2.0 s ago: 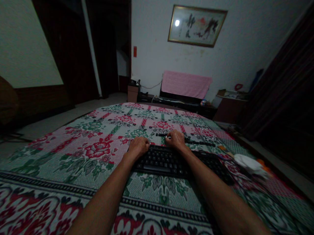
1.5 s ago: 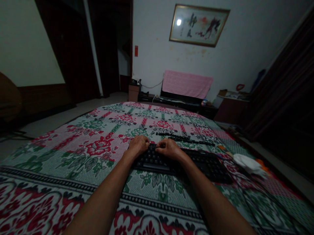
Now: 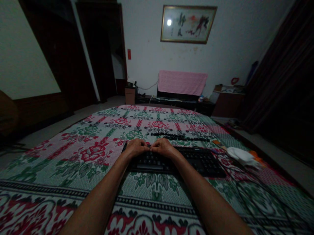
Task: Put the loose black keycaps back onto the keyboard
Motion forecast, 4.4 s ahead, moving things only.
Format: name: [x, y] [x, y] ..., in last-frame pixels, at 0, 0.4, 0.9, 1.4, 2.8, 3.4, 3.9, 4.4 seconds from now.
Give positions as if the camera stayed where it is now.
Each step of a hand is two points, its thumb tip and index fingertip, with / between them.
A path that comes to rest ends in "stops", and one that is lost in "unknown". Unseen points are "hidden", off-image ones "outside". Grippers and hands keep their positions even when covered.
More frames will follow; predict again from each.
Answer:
small black keycap: hidden hidden hidden [165, 136] [153, 147] stops
right hand: [152, 150]/[150, 150] [151, 150]/[150, 150] [162, 143]/[158, 142] [166, 138]/[164, 136] [156, 150]/[152, 148] stops

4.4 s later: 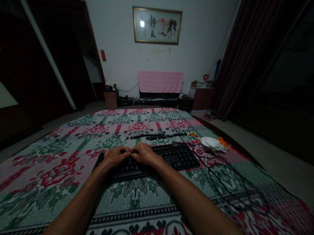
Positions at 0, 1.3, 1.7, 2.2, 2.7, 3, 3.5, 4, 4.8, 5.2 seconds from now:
small black keycap: hidden hidden hidden hidden hidden hidden hidden [148, 136] [139, 140] [134, 150]
right hand: [133, 155]/[131, 155] [133, 154]/[133, 154] [134, 154]/[133, 155] [134, 154]/[131, 155] [133, 153]/[132, 154] [134, 154]/[132, 154] [138, 146]/[135, 145] [148, 138]/[149, 137] [140, 142]/[139, 140] [138, 154]/[136, 151]

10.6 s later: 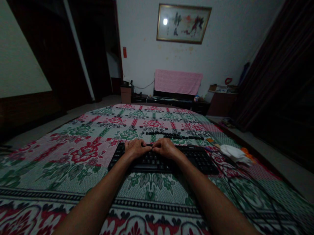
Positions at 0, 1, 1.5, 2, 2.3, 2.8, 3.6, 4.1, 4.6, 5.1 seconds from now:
small black keycap: [152, 146] [152, 146] [152, 146] [151, 146] [151, 144] [151, 137] [150, 141] [151, 142] [153, 144] [151, 141]
left hand: [151, 147]/[145, 148] [150, 146]/[145, 149] [151, 148]/[145, 148] [151, 147]/[146, 149] [146, 143]/[146, 144] [151, 139]/[150, 139] [150, 138]/[150, 141] [153, 139]/[153, 145] [148, 139]/[148, 144] [150, 142]/[149, 144]
right hand: [155, 149]/[152, 148] [155, 151]/[153, 149] [155, 151]/[153, 150] [154, 150]/[153, 151] [154, 147]/[153, 150] [152, 140]/[152, 138] [152, 144]/[149, 139] [154, 144]/[150, 142] [156, 147]/[154, 147] [152, 144]/[150, 144]

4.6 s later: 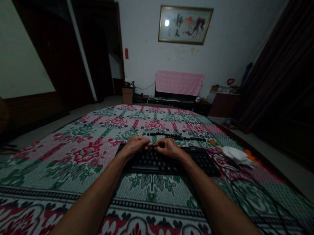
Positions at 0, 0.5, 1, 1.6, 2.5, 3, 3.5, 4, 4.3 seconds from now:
left hand: [150, 140]/[149, 145] [152, 143]/[151, 145] [152, 143]/[151, 145] [149, 142]/[149, 144] [148, 143]/[150, 144] [148, 143]/[149, 145] [151, 148]/[153, 147] stops

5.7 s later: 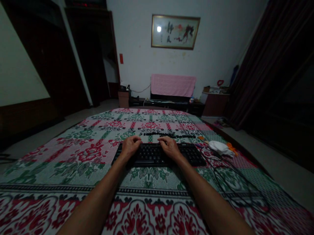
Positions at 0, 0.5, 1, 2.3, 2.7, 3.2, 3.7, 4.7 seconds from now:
left hand: [139, 141]/[141, 141] [136, 152]/[138, 149] [136, 153]/[137, 149] [135, 153]/[137, 149] [135, 153]/[137, 149] [132, 153]/[134, 149] [133, 152]/[135, 148] [143, 149]/[146, 147]
right hand: [162, 141]/[157, 140] [187, 153]/[184, 148] [190, 151]/[190, 148] [192, 151]/[190, 148] [192, 152]/[190, 149] [190, 152]/[187, 149] [193, 153]/[189, 150] [192, 150]/[189, 146]

